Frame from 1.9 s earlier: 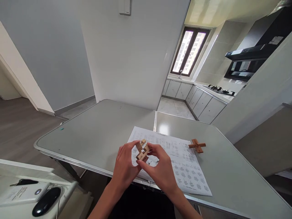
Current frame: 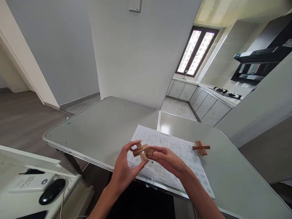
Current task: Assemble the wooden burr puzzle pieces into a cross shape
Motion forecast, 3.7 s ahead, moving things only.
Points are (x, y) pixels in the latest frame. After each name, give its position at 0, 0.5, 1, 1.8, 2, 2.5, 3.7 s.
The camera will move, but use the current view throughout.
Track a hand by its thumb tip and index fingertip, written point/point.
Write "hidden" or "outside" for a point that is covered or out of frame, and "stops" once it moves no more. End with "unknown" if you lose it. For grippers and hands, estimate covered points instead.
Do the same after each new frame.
notched wooden puzzle piece: (142, 153) (145, 155) (145, 155) (150, 159) (148, 158) (153, 160) (156, 169)
notched wooden puzzle bar: (140, 150) (143, 153) (144, 153) (148, 157) (147, 155) (151, 155) (152, 165)
notched wooden puzzle bar: (150, 152) (151, 156) (156, 155) (168, 154) (169, 153) (156, 160) (157, 165)
left hand: (145, 160)/(137, 143) (147, 163)/(143, 145) (149, 161)/(140, 144) (155, 169)/(146, 147) (153, 166)/(145, 146) (156, 167)/(151, 148) (158, 175)/(158, 156)
right hand: (153, 154)/(145, 149) (153, 153)/(145, 151) (161, 147)/(155, 155) (155, 156)/(165, 161) (163, 150)/(164, 160) (164, 152)/(157, 147) (162, 160)/(159, 170)

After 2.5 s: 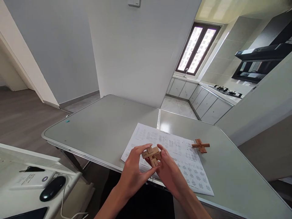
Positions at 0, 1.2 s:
notched wooden puzzle piece: (152, 158) (155, 167)
notched wooden puzzle bar: (150, 153) (151, 162)
left hand: (156, 165)/(151, 146) (157, 173)/(157, 154)
right hand: (164, 150)/(156, 145) (161, 158)/(158, 167)

